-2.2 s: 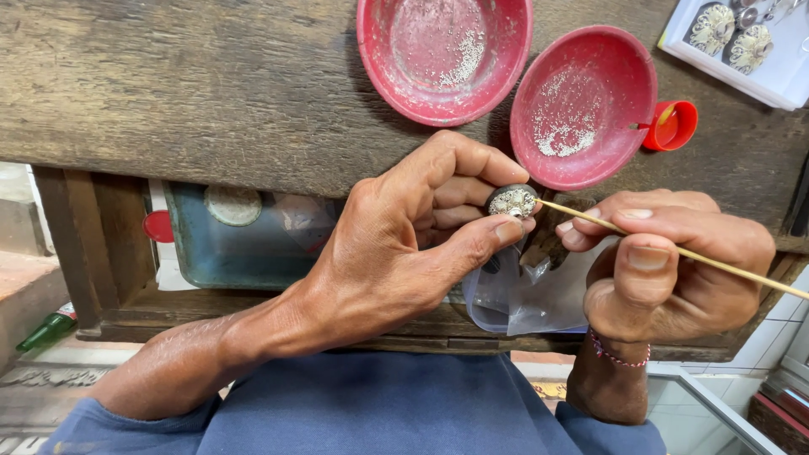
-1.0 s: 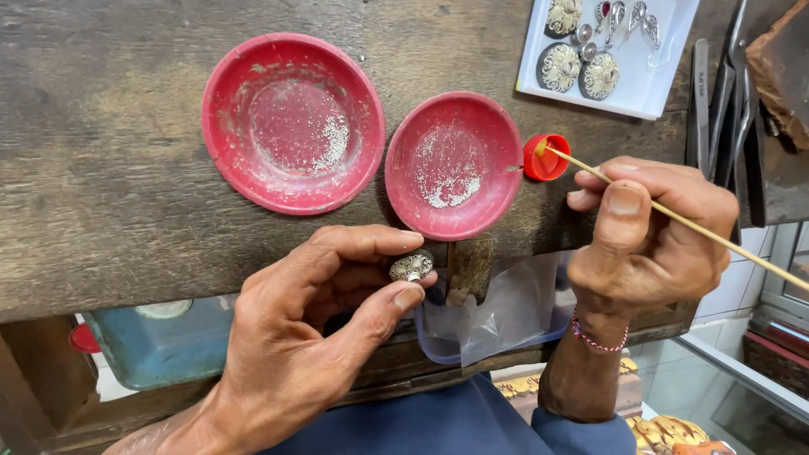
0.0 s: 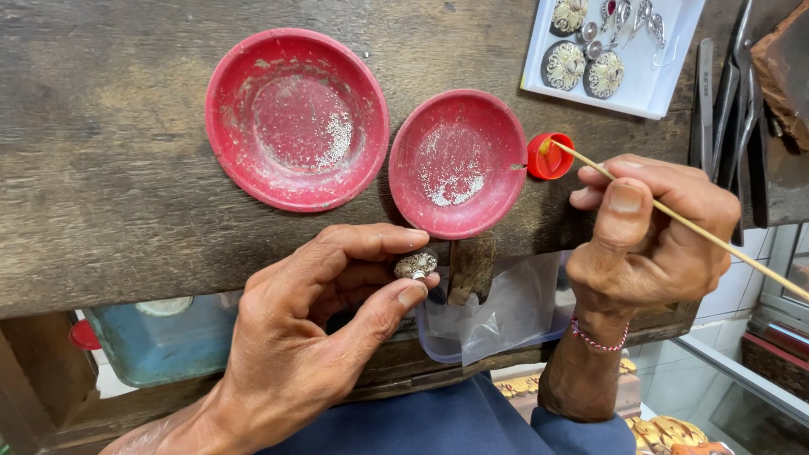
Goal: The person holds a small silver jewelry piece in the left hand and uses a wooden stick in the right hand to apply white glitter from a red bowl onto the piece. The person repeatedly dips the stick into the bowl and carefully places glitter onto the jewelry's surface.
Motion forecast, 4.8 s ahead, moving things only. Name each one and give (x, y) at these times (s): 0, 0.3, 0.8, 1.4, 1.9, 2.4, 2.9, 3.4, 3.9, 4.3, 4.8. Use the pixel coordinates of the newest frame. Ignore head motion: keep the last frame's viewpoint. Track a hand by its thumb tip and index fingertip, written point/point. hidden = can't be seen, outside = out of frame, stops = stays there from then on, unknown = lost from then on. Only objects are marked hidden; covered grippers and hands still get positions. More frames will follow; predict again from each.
thin wooden stick: (680, 220) (683, 226) (570, 321) (566, 317) (562, 313) (559, 308) (559, 311) (559, 328) (574, 318) (598, 245) (581, 240)
left hand: (416, 297)/(416, 242) (415, 295)/(416, 241) (413, 291)/(411, 243) (408, 290)/(411, 240) (406, 288)/(407, 240) (408, 288)/(409, 240) (408, 288)/(410, 241) (412, 285)/(410, 240) (412, 287)/(408, 240) (412, 286)/(410, 236) (407, 281)/(408, 231)
right hand: (637, 180)/(626, 172) (673, 206)/(667, 202) (532, 304)/(521, 275) (519, 294)/(515, 269) (515, 290)/(510, 269) (518, 285)/(507, 265) (518, 285)/(507, 269) (507, 306)/(503, 277) (533, 294)/(523, 277) (562, 213)/(552, 212) (542, 215)/(542, 214)

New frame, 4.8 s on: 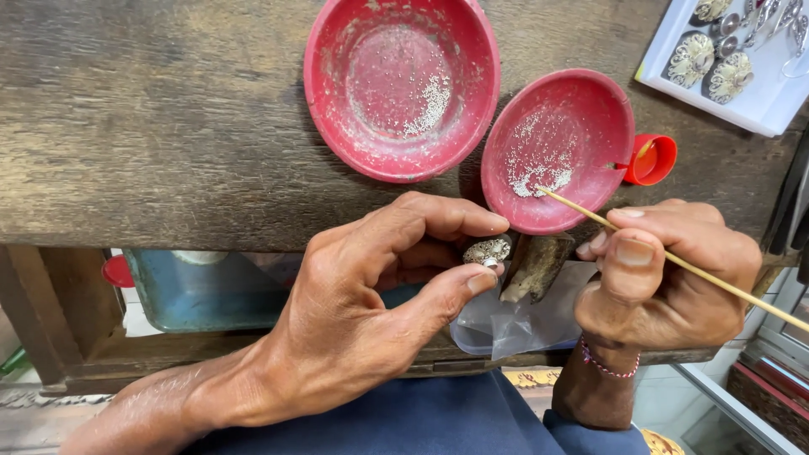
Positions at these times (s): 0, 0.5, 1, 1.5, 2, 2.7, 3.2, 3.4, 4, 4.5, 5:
thin wooden stick: (674, 258) (672, 259) (675, 259) (681, 263) (656, 312) (650, 310) (648, 309) (653, 310) (658, 316) (657, 323) (658, 317)
left hand: (490, 276)/(499, 222) (488, 278)/(497, 225) (491, 280)/(500, 227) (491, 281)/(501, 228) (491, 282)/(501, 236) (489, 283)/(499, 237) (489, 280)/(499, 234) (493, 284)/(499, 234) (493, 289)/(491, 236) (497, 294)/(491, 236) (492, 286)/(497, 233)
right hand: (636, 225)/(627, 223) (632, 224)/(629, 222) (627, 224)/(615, 218) (644, 230)/(624, 230) (634, 297)/(608, 271) (614, 288)/(592, 264) (615, 287)/(598, 266) (625, 289)/(606, 268) (624, 293)/(606, 268) (617, 293)/(601, 269) (627, 290)/(609, 266)

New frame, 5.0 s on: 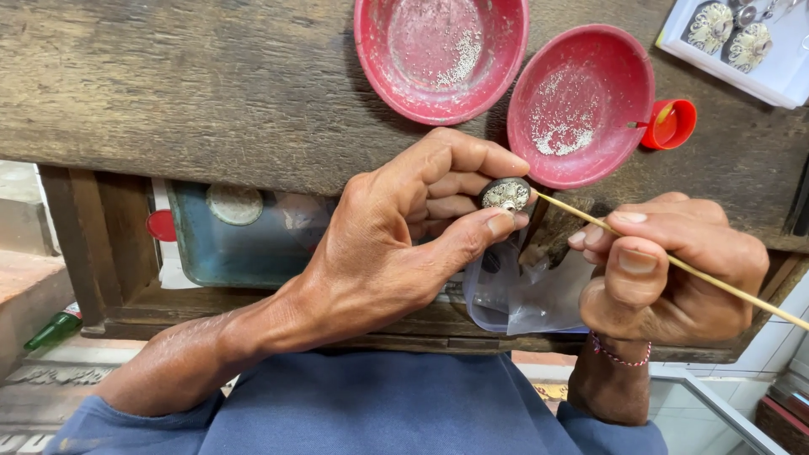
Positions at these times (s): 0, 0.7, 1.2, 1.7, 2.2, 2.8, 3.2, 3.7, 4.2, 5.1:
thin wooden stick: (673, 260) (690, 239) (711, 227) (705, 227) (756, 237) outside outside outside outside outside
left hand: (512, 219)/(519, 170) (509, 228)/(511, 181) (511, 230)/(515, 179) (516, 239)/(526, 183) (516, 229)/(518, 182) stops
right hand: (642, 232)/(625, 218) (677, 215)/(668, 204) (703, 202)/(688, 200) (686, 198)/(673, 189) (724, 196)/(704, 185) (777, 153)/(757, 158) (772, 150)/(754, 156) (769, 150)/(756, 156) outside/(803, 176) (772, 148)/(757, 152)

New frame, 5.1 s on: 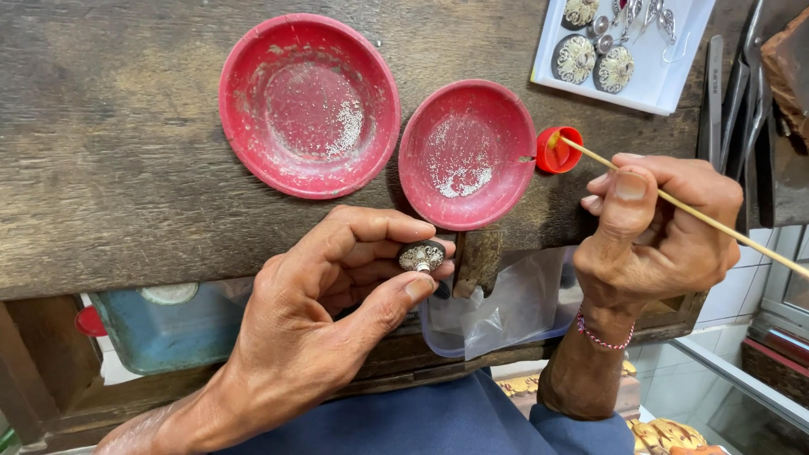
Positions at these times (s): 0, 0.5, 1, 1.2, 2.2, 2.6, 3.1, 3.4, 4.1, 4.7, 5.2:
thin wooden stick: (686, 207) (699, 209) (686, 200) (684, 199) (680, 214) (592, 274) (570, 288) (569, 290) (565, 280) (563, 282) (573, 278)
left hand: (424, 286)/(426, 238) (425, 288)/(425, 238) (425, 288)/(425, 238) (425, 288)/(425, 238) (425, 290)/(423, 242) (418, 285)/(419, 237) (419, 290)/(418, 243) (422, 293)/(417, 247) (423, 293)/(420, 246) (419, 292)/(412, 250) (420, 291)/(419, 234)
right hand: (643, 169)/(638, 169) (683, 179)/(664, 178) (646, 165)/(639, 166) (648, 164)/(641, 165) (674, 198)/(657, 194) (586, 276)/(582, 247) (540, 281)/(536, 253) (535, 280)/(534, 254) (545, 276)/(547, 249) (541, 279)/(537, 252) (555, 273)/(553, 248)

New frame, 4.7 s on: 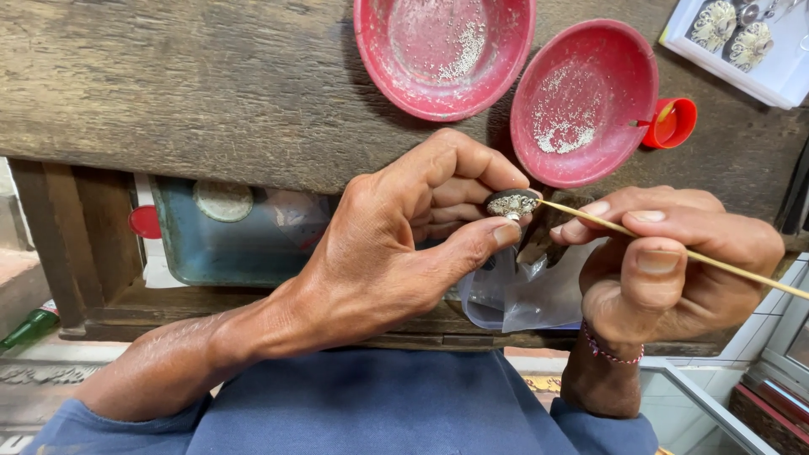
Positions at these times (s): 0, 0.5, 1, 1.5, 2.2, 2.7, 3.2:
thin wooden stick: (674, 248) (687, 246) (688, 253) (681, 265) (675, 264) (676, 266) (675, 294)
left hand: (515, 233)/(516, 188) (519, 231)/(530, 172) (519, 234)/(531, 177) (516, 229)/(530, 179) stops
right hand: (657, 239)/(641, 218) (675, 234)/(661, 216) (666, 240)/(648, 216) (649, 241)/(634, 222) (639, 233)/(614, 221) (639, 238)/(613, 226) (622, 256)/(607, 244)

